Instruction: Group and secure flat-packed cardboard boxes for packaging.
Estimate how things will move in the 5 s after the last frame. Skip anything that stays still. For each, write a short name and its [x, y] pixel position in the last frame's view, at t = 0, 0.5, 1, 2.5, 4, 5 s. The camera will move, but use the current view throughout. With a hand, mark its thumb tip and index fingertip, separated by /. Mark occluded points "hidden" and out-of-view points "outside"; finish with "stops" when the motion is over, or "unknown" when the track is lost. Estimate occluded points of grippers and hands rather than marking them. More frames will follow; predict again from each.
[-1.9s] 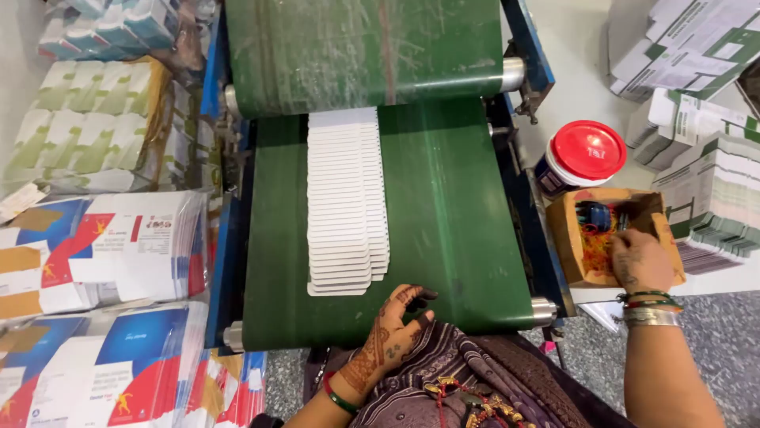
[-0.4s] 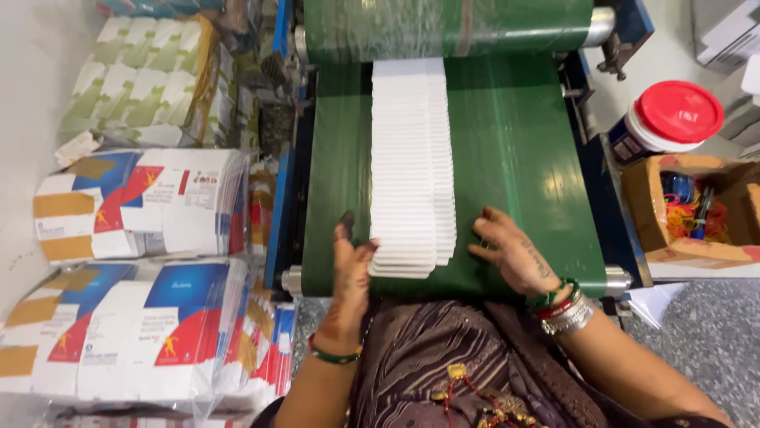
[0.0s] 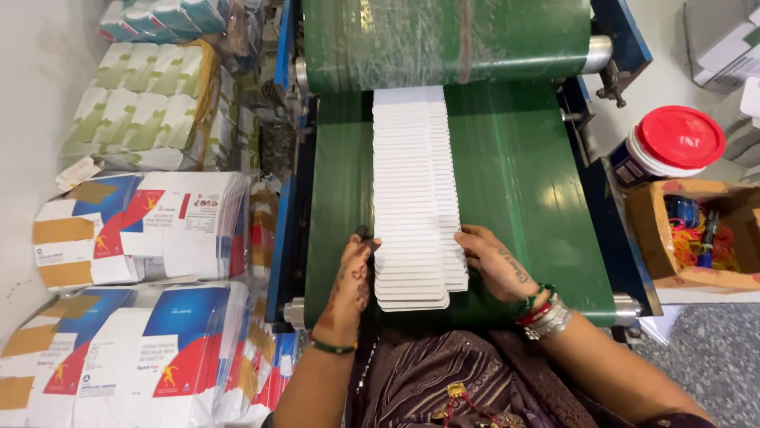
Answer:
stack of flat white and green cartons: [416, 202] [410, 184] [410, 187] [414, 187] [423, 208] [460, 262]
left hand: [370, 238]/[364, 225] [389, 186]/[370, 165] [387, 194]/[373, 175] [389, 190]/[377, 172] [397, 166]/[395, 158] [440, 280]/[435, 244]
right hand: [460, 233]/[457, 228] [440, 193]/[453, 175] [438, 199]/[453, 180] [454, 195]/[456, 186] [448, 148]/[427, 156] [484, 265]/[469, 246]

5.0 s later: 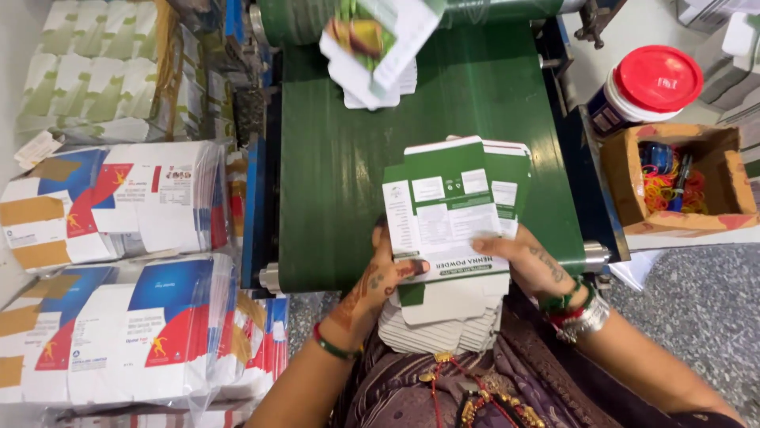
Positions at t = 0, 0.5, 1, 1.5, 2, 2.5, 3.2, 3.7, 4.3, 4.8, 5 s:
stack of flat white and green cartons: [451, 244] [484, 191] [413, 170] [406, 178] [411, 172] [399, 177] [401, 191] [405, 201] [406, 179] [407, 188] [425, 187]
left hand: [431, 261]/[425, 223] [434, 245]/[395, 173] [418, 192]/[426, 114] [419, 200]/[426, 113] [445, 188]/[425, 97] [368, 217]/[365, 214] [335, 199]/[337, 150] [349, 222]/[346, 185] [350, 217]/[351, 186] [388, 231]/[373, 158] [435, 220]/[413, 147]
right hand: [477, 247]/[461, 225] [472, 262]/[458, 235] [579, 197]/[588, 162] [482, 154]/[492, 105] [452, 183]/[444, 122] [424, 205]/[412, 133] [444, 217]/[417, 149] [445, 229]/[421, 159] [439, 202]/[425, 130] [449, 218]/[426, 141] [471, 219]/[448, 141]

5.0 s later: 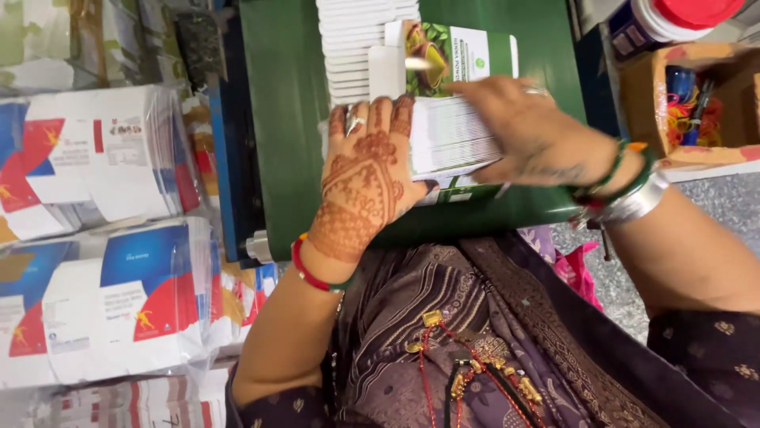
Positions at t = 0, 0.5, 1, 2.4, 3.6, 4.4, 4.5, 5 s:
stack of flat white and green cartons: [422, 145] [429, 149] [401, 177] hidden hidden hidden hidden hidden
stack of flat white and green cartons: [356, 38] [356, 38] [356, 38] [356, 38] [356, 38] [371, 135] [372, 130] [380, 134]
single flat green and white henna carton: [449, 57] [449, 57] [449, 57] [424, 109] [542, 120] [446, 182] [443, 189] hidden
left hand: [436, 185]/[404, 96] [428, 193]/[397, 108] [368, 263]/[335, 193] [418, 154]/[426, 166] [342, 222]/[321, 199] [325, 238]/[322, 232] [329, 236]/[332, 229] [349, 185]/[341, 164]
right hand: [476, 177]/[447, 83] [521, 107]/[505, 57] [468, 203]/[484, 91] [729, 191]/[755, 176] [579, 143]/[599, 95] [479, 195]/[487, 140] [463, 202]/[464, 148] [439, 166]/[416, 142]

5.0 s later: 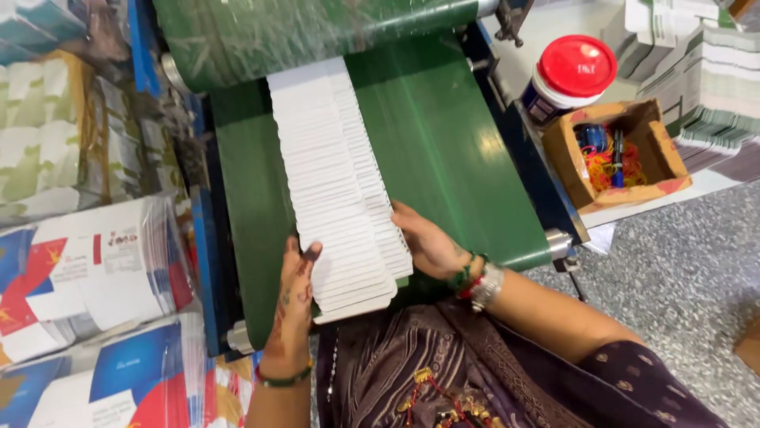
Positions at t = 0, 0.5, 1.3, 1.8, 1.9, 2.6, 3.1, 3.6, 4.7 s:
stack of flat white and green cartons: [338, 196] [338, 166] [342, 170] [349, 177] [351, 171] [354, 190] [376, 218] [419, 246] [350, 176]
left hand: [319, 243]/[311, 226] [316, 192]/[292, 175] [322, 205]/[302, 182] [294, 186]/[305, 168] [284, 152]/[302, 138] [290, 146]/[291, 148] [336, 196]/[321, 184] [382, 257]/[346, 214] [356, 209]/[340, 120]
right hand: [392, 216]/[373, 198] [378, 177]/[389, 147] [384, 189]/[389, 158] [381, 140]/[365, 144] [371, 109]/[346, 120] [349, 115]/[346, 120] [394, 182]/[385, 153] [445, 251]/[422, 225] [531, 176]/[529, 159]

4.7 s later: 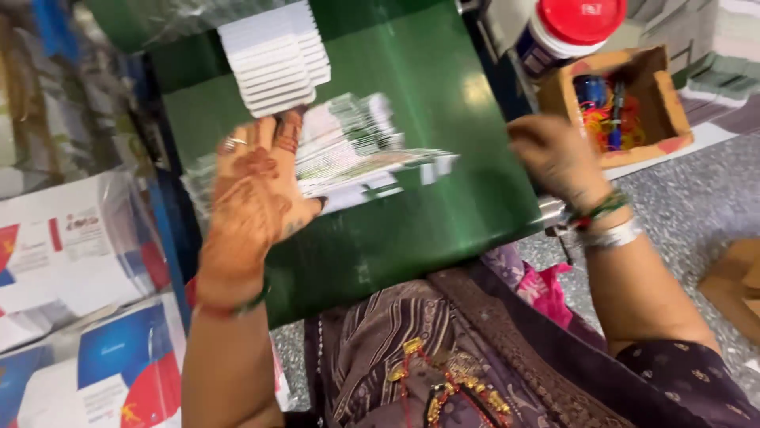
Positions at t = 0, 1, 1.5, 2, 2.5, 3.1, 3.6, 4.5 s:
stack of flat white and green cartons: [321, 160] [329, 160] [327, 165] [336, 162] [330, 166] [342, 174] [322, 185] [307, 193]
thin rubber band: hidden hidden [366, 67] [322, 85] [345, 98] hidden hidden hidden
left hand: [330, 199]/[300, 98] [344, 191]/[300, 93] [340, 196]/[309, 85] [346, 191]/[323, 91] [338, 186]/[351, 91] [352, 207]/[333, 98] [351, 206]/[331, 91] [286, 237]/[282, 238]
right hand: [522, 144]/[520, 125] [593, 88]/[597, 87] [376, 54]/[377, 47] [335, 81]/[332, 88] [391, 92]/[359, 74] [437, 120]/[425, 44] [409, 112]/[406, 70] [350, 213]/[311, 134]

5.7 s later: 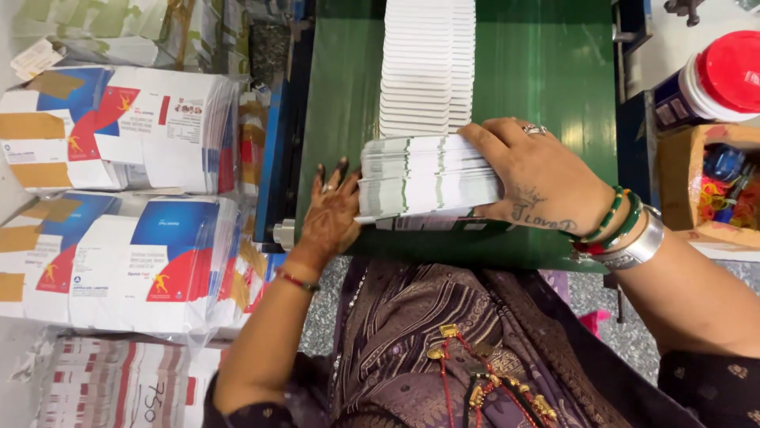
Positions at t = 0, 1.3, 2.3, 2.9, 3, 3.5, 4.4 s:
stack of flat white and green cartons: [437, 181] [440, 207] outside hidden hidden hidden hidden
thin red rubber band: hidden hidden hidden hidden hidden [729, 172] [578, 192]
left hand: [361, 216]/[367, 182] [375, 269]/[376, 216] [397, 253]/[397, 227] [489, 291]/[493, 259] [486, 296]/[488, 265] [479, 283]/[482, 258] [569, 198]/[566, 185]
right hand: [479, 219]/[467, 130] [510, 263]/[550, 149] outside [699, 222]/[695, 212] [696, 220]/[693, 215] [739, 173]/[739, 175] [600, 211]/[593, 199]

